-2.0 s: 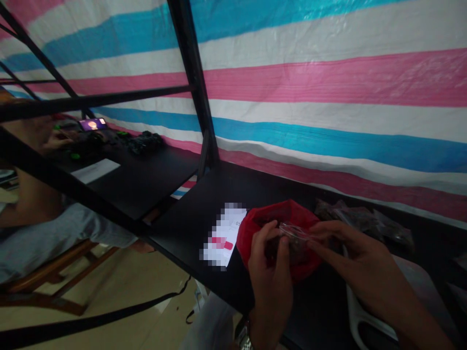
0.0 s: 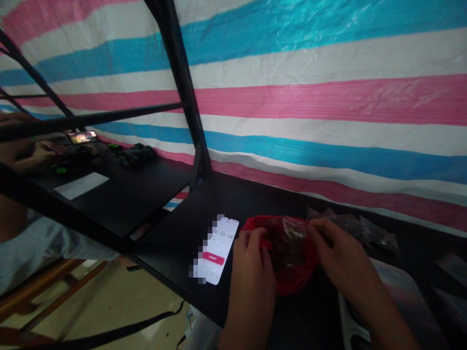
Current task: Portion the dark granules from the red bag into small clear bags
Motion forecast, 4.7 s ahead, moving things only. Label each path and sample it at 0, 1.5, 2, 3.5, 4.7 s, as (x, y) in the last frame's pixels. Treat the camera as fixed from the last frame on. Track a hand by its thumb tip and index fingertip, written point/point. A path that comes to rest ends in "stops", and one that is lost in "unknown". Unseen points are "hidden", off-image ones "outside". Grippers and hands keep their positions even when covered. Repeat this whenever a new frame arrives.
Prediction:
small clear bag of granules: (293, 241) (351, 243) (382, 288) (378, 285) (370, 275)
left hand: (259, 244)/(268, 231) (297, 244)/(304, 235) (272, 238)/(282, 238) (283, 251)/(283, 236) (308, 266)/(322, 257)
right hand: (309, 225)/(304, 229) (366, 229)/(362, 237) (424, 259)/(411, 250) (400, 264)/(388, 261) (392, 253)/(382, 260)

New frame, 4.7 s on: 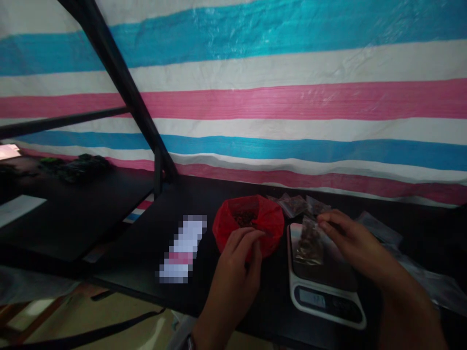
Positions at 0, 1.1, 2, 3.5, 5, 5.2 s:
small clear bag of granules: (309, 241) (261, 237) (256, 224) (319, 249) (263, 232) (261, 237)
left hand: (257, 245)/(268, 235) (253, 232)/(264, 232) (240, 233)/(243, 212) (224, 234)/(228, 227) (256, 229)/(256, 224) (252, 235)/(253, 227)
right hand: (317, 221)/(314, 228) (256, 220)/(250, 219) (263, 213)/(263, 215) (334, 225)/(327, 226) (260, 209)/(258, 200) (256, 217)/(249, 217)

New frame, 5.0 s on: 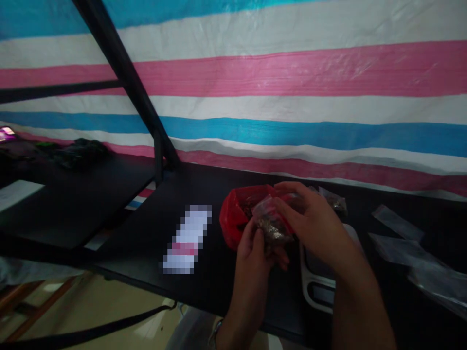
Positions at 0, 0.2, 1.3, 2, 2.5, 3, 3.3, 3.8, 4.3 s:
small clear bag of granules: (271, 223) (268, 228) (268, 233) (268, 224) (269, 229) (270, 227) (270, 225) (263, 225) (281, 213)
left hand: (267, 221)/(265, 215) (262, 226)/(261, 218) (261, 231)/(267, 224) (258, 219)/(256, 212) (262, 223)/(265, 217) (257, 221)/(260, 214) (261, 223)/(260, 209) (254, 222)/(252, 211) (251, 221)/(254, 217)
right hand: (272, 199)/(269, 189) (265, 207)/(257, 207) (264, 213)/(254, 209) (266, 211)/(259, 202) (265, 211)/(258, 209) (267, 210)/(260, 206) (271, 208)/(267, 204) (268, 209)/(262, 210) (294, 205)/(298, 194)

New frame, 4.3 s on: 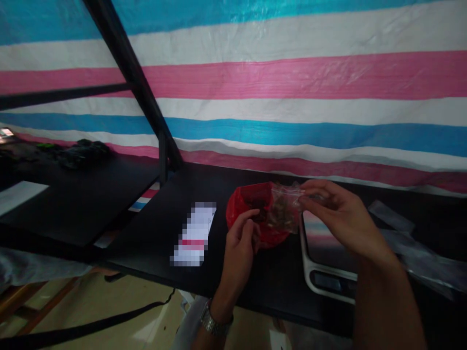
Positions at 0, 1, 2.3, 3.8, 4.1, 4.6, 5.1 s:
small clear bag of granules: (285, 208) (335, 238) (337, 238) hidden (235, 225) (233, 224) (248, 230)
small clear scoop cup: hidden hidden hidden (277, 217) (269, 215) (274, 212) (261, 215)
left hand: (257, 215)/(259, 212) (266, 225)/(272, 225) (260, 226)/(263, 223) unknown
right hand: (297, 199)/(300, 189) (364, 215)/(352, 211) (345, 213)/(336, 214) (281, 223)/(270, 212) (271, 221)/(261, 209) (272, 220)/(261, 207) (263, 223)/(253, 211)

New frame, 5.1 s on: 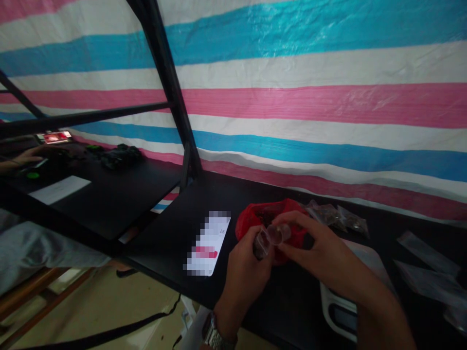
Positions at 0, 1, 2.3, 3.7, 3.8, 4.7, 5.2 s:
small clear bag of granules: (261, 245) (250, 248) (337, 230) (356, 264) (356, 264) (360, 258) (290, 253)
left hand: (270, 245)/(271, 233) (250, 232)/(267, 246) (256, 230)/(264, 225) (270, 246)/(276, 239) (270, 245)/(277, 238) (284, 247)/(280, 241) (296, 239)/(293, 242)
right hand: (281, 242)/(271, 228) (274, 222)/(266, 215) (355, 218)/(356, 220) (381, 234)/(368, 234) (377, 233)/(365, 231) (363, 236)/(357, 241) (295, 235)/(289, 222)

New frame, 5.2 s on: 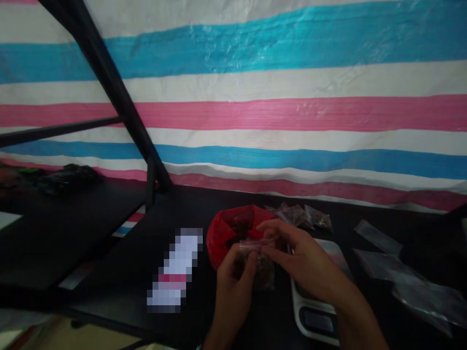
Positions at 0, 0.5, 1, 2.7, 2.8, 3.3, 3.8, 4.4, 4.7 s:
small clear bag of granules: (259, 264) (252, 256) (249, 261) (320, 217) stops
empty small clear zip bag: (378, 238) (378, 238) (378, 238) (369, 239) (369, 239) (374, 239) (281, 256) (250, 258) (242, 259)
left hand: (260, 250)/(261, 252) (249, 247)/(253, 249) (244, 248)/(249, 253) (229, 254)/(246, 259) (229, 254)/(245, 260) (235, 255)/(251, 261) (273, 260)/(271, 243) (250, 263)/(238, 242) (246, 256)/(247, 256)
right hand: (259, 246)/(253, 233) (258, 240)/(252, 227) (248, 248)/(242, 239) (384, 248)/(383, 249) (386, 249)/(385, 249) (379, 243)/(378, 246) (288, 264)/(287, 272) (309, 230)/(303, 233) (358, 240)/(358, 247)

